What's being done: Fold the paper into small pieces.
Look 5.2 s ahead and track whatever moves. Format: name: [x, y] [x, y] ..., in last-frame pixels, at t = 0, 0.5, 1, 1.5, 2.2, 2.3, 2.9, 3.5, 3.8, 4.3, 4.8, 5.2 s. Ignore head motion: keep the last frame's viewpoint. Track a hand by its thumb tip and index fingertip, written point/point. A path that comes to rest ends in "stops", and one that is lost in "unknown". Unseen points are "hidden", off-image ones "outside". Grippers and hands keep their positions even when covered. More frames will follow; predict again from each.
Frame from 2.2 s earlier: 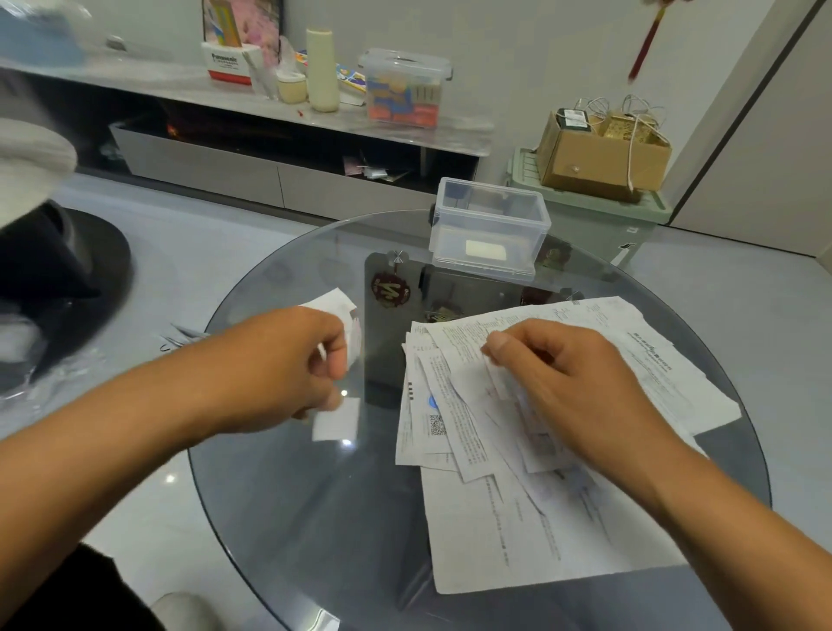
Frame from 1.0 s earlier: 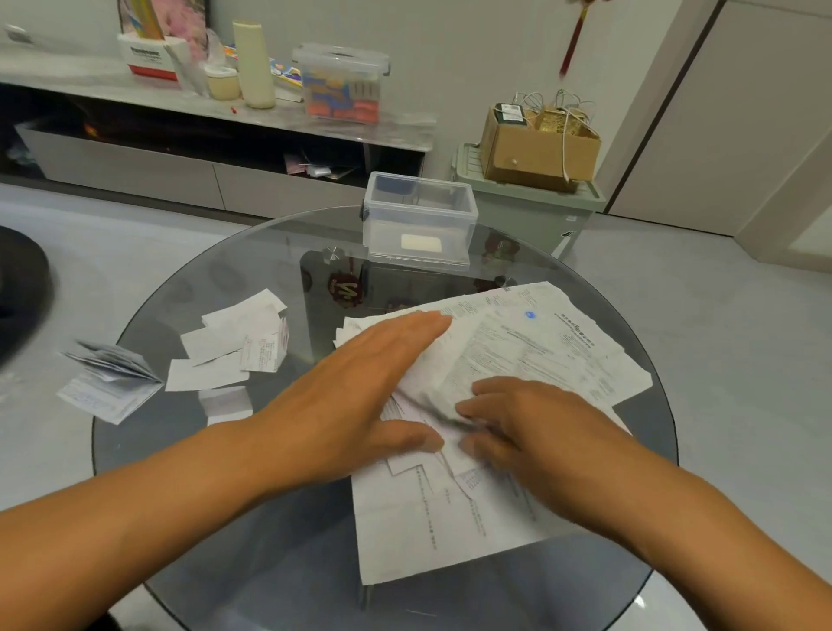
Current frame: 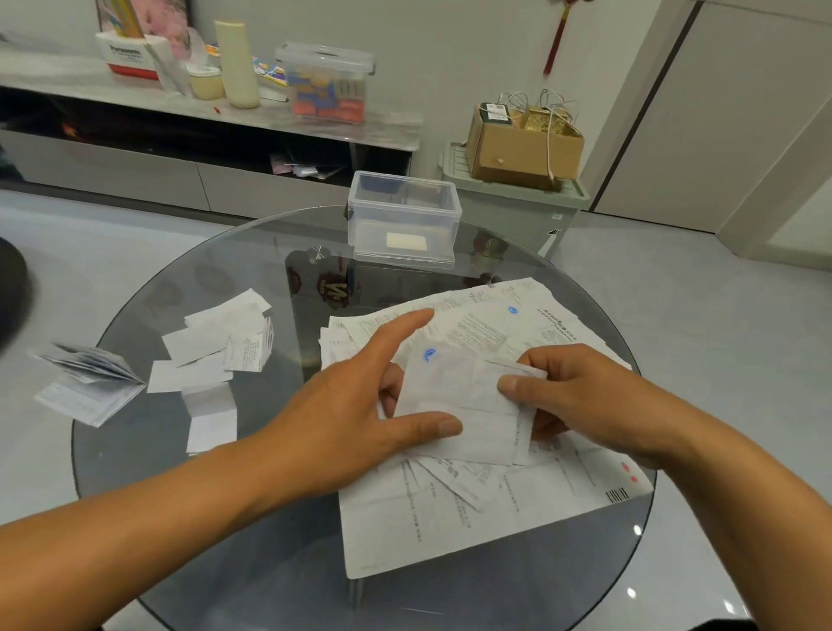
printed leaflet with blue logo: [465, 403] [469, 396] [449, 403] [445, 399] [423, 343] [421, 345] [418, 372] [434, 349] [420, 356] [415, 355] [372, 325] [285, 254]
long leaflet with bold title: hidden [473, 521] [473, 521] [473, 521] [473, 521] [473, 521] [473, 521] [473, 521] [473, 521] [473, 521] [465, 521] [476, 362]
left hand: [459, 427]/[441, 307] [393, 376]/[416, 286] [400, 413]/[414, 368] [420, 441]/[442, 373] [406, 312]/[457, 324] [392, 283]/[454, 317] [419, 335]/[443, 341] [422, 348]/[431, 344] [420, 360]/[433, 355] [412, 360]/[421, 351] [370, 316]/[380, 329] [284, 239]/[299, 242]
right hand: [501, 378]/[505, 403] [525, 367]/[484, 371] [515, 470]/[462, 398] [465, 384]/[477, 331] [439, 358]/[445, 323] [417, 382]/[430, 327] [445, 371]/[445, 293] [456, 332]/[451, 347] [446, 344]/[445, 333] [436, 345]/[450, 314] [476, 450]/[467, 389] [522, 336]/[537, 319]

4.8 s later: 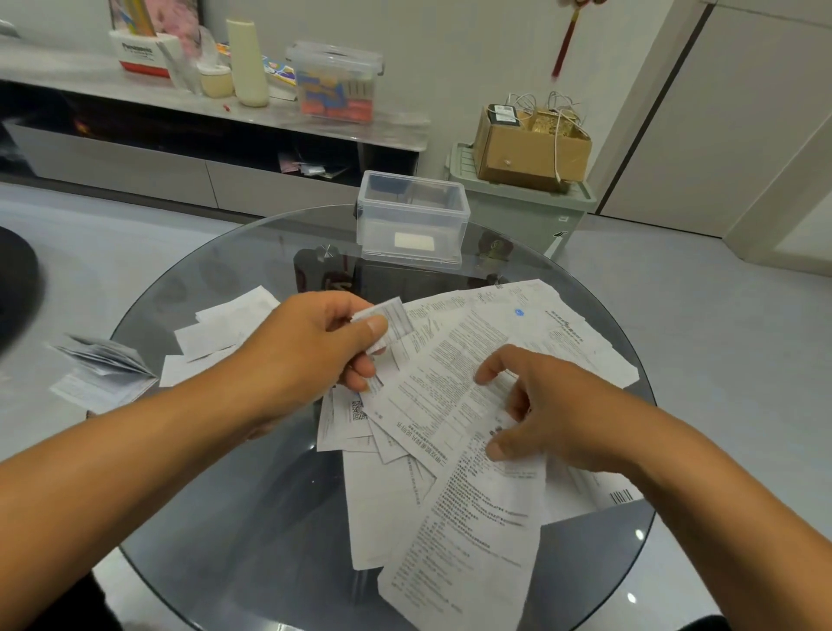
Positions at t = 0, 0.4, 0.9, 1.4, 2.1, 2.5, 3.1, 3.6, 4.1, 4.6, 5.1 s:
printed leaflet with blue logo: [382, 324] [301, 254] [228, 264] [165, 294] [193, 265] [184, 268] [171, 272] [172, 285] [136, 250] [51, 242] [120, 237]
long leaflet with bold title: [471, 520] [482, 363] [511, 357] stops
folded white paper strip: [219, 400] [219, 400] [219, 400] [200, 403] [189, 296] [176, 293] [164, 272] [165, 285] hidden hidden hidden
thick fanned folded leaflet: [104, 371] [104, 371] [104, 371] [104, 371] [104, 371] [104, 371] [104, 371] [104, 371] [104, 371] [89, 364] [176, 221]
small folded printed paper: [254, 347] [254, 347] [254, 347] [254, 347] [254, 347] [254, 347] [254, 347] [237, 266] [135, 246] [56, 242] hidden
left hand: [380, 316]/[389, 328] [297, 238]/[311, 241] [213, 262]/[210, 256] [151, 293]/[143, 298] [188, 302]/[210, 300] [165, 254]/[205, 287] [160, 272]/[179, 278] [159, 285]/[174, 277] [127, 227]/[162, 247] [41, 226]/[47, 243] [105, 232]/[142, 240]
right hand: [483, 451]/[474, 389] [529, 337]/[544, 321] [310, 276]/[296, 284] [202, 384]/[212, 376] [191, 287]/[199, 283] [183, 300]/[182, 261] [229, 221]/[262, 288] [246, 283]/[262, 277] [156, 249]/[150, 272] [78, 394]/[113, 353] [177, 253]/[158, 249]

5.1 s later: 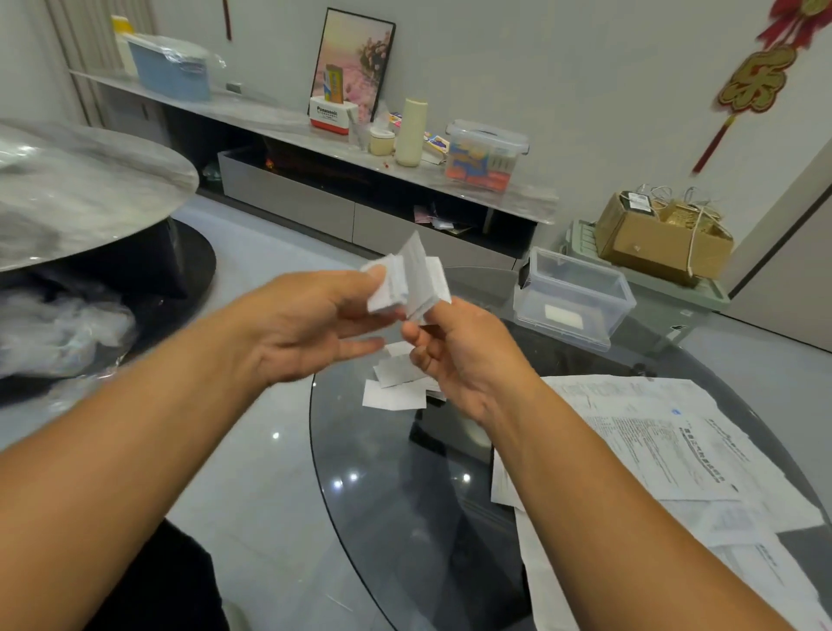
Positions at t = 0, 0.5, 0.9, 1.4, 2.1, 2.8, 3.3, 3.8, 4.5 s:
printed leaflet with blue logo: [386, 284] [405, 308] [346, 291] [354, 318] [400, 338] [400, 335] [405, 341] [342, 303] [394, 317]
thick fanned folded leaflet: [421, 277] [412, 292] hidden hidden hidden hidden hidden hidden hidden
folded white paper slip: [397, 371] [397, 371] [397, 371] [407, 381] [414, 323] [437, 322] [422, 328] [342, 300] hidden
folded white paper slip: [394, 394] [394, 394] [394, 394] [394, 394] [394, 394] [394, 394] [394, 394] [394, 395] [430, 298]
left hand: [384, 280]/[394, 287] [401, 301]/[384, 285] [343, 271]/[359, 265] [358, 306]/[363, 299] [397, 305]/[428, 318] [404, 313]/[424, 322] [412, 318]/[438, 328] [339, 289]/[354, 291] [400, 318]/[421, 300]
right hand: [416, 302]/[401, 296] [429, 297]/[399, 324] [401, 367]/[411, 326] [407, 386]/[424, 372] [415, 325]/[427, 321] [434, 324]/[452, 329] [439, 332]/[428, 353] [397, 387]/[405, 364] [443, 272]/[436, 292]

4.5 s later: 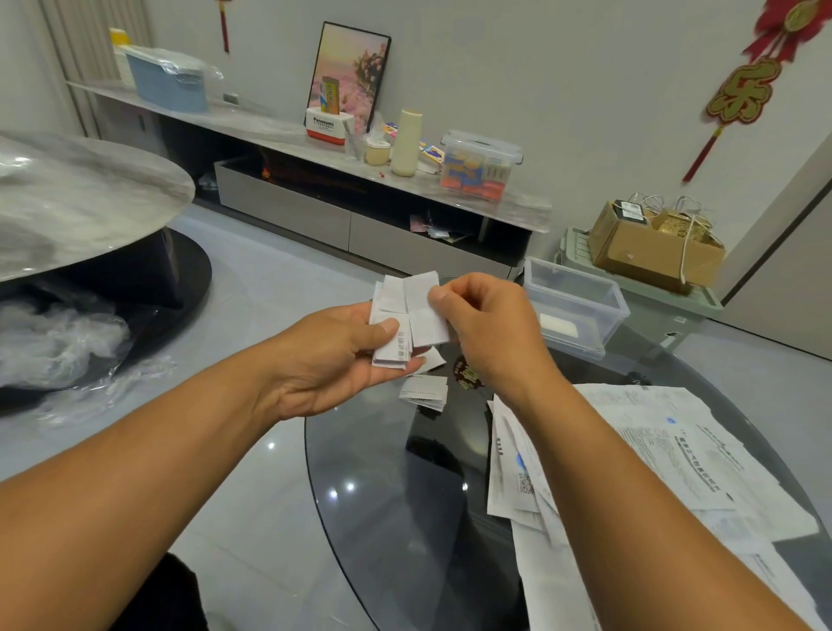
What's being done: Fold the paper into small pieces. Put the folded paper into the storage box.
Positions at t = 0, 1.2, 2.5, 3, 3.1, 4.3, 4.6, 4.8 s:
printed leaflet with blue logo: [390, 328] [402, 338] [379, 323] [384, 345] [399, 346] [442, 361] [518, 283] [576, 235]
folded white paper slip: [425, 310] [404, 327] hidden hidden hidden hidden hidden hidden
folded white paper slip: [430, 360] hidden [388, 309] hidden hidden hidden hidden hidden
small folded printed paper: [425, 392] [425, 392] [425, 392] [413, 370] [405, 359] hidden hidden hidden
left hand: [396, 329]/[417, 311] [405, 326]/[431, 337] [384, 309]/[397, 321] [374, 343]/[374, 338] [385, 350]/[385, 350] [468, 397]/[445, 346] [483, 344]/[481, 288] [536, 301]/[545, 261]
right hand: [438, 283]/[431, 303] [400, 329]/[414, 344] [389, 320]/[403, 292] [410, 380]/[416, 381] [410, 366]/[412, 372] [431, 362]/[436, 362] [516, 281]/[518, 285] [574, 232]/[577, 240]

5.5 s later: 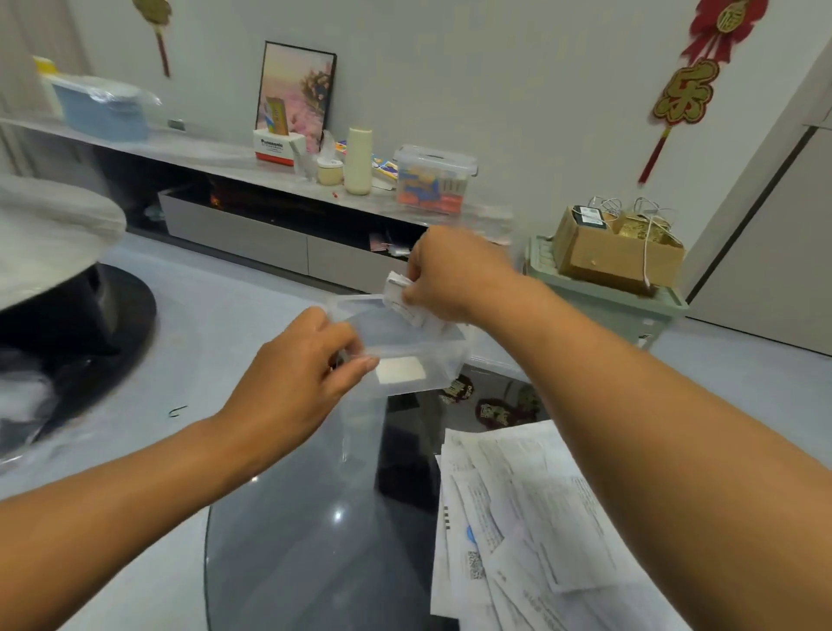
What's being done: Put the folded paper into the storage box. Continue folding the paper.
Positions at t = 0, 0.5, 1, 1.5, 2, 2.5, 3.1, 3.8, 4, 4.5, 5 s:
clear plastic storage box: [397, 342] [345, 390] [355, 380] [358, 376] [361, 363] stops
printed leaflet with blue logo: [404, 293] [300, 393] [324, 401] [333, 392] [329, 375] [349, 384] stops
long leaflet with bold title: [572, 527] [572, 527] [572, 527] [572, 527] [572, 527] [572, 527] outside outside outside outside outside
left hand: [376, 361]/[361, 364] [317, 410]/[292, 372] [326, 404]/[308, 364] [336, 409]/[326, 344] [336, 390]/[318, 307] [380, 390]/[339, 274] [506, 523]/[500, 495] [488, 500]/[548, 456] [484, 478]/[547, 449] outside/[550, 548] outside
right hand: [409, 289]/[416, 287] [323, 384]/[321, 389] [319, 348]/[319, 382] [331, 330]/[331, 359] [330, 327]/[335, 353] [388, 282]/[389, 301] [490, 512]/[541, 461] [582, 547]/[598, 615] [548, 600]/[502, 540] outside/[550, 618] outside

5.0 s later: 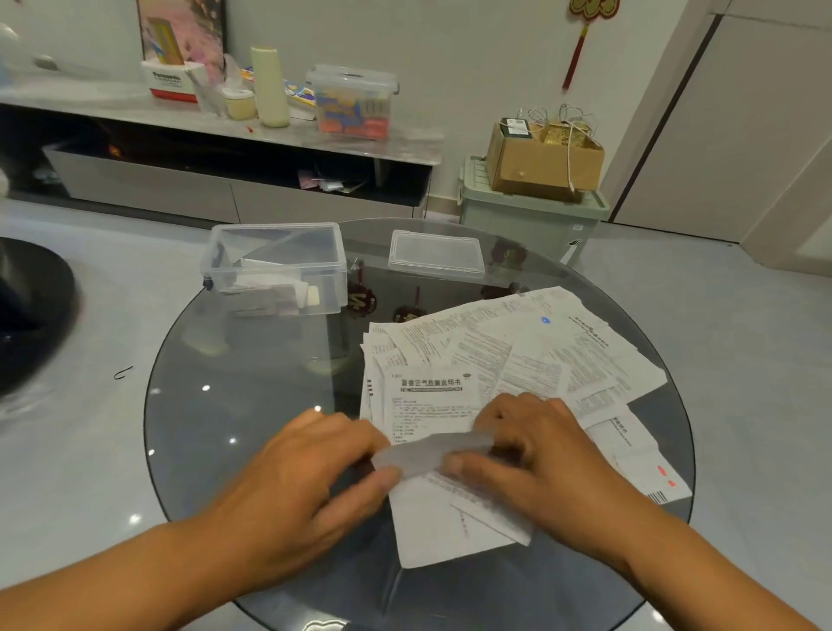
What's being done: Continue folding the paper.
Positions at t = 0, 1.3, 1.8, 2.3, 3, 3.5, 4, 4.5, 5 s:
long leaflet with bold title: [432, 423] [441, 403] [437, 366] [430, 411] [338, 359] [331, 359] stops
two-column printed leaflet: [487, 501] [487, 501] [487, 501] [487, 501] [468, 437] [461, 446] [477, 461] [471, 399] [465, 408]
left hand: [405, 481]/[397, 460] [420, 427]/[426, 394] [421, 382]/[413, 382] [437, 425]/[421, 380] [334, 359]/[322, 367] [388, 454]/[421, 383] [427, 450]/[471, 407] [424, 410]/[410, 377] [462, 452]/[454, 367]
right hand: [448, 459]/[477, 464] [448, 404]/[471, 371] [439, 362]/[433, 339] [420, 398]/[396, 411] [521, 354]/[509, 335] [501, 367]/[520, 326] [500, 388]/[473, 382] [509, 440]/[488, 371] [493, 384]/[518, 397]

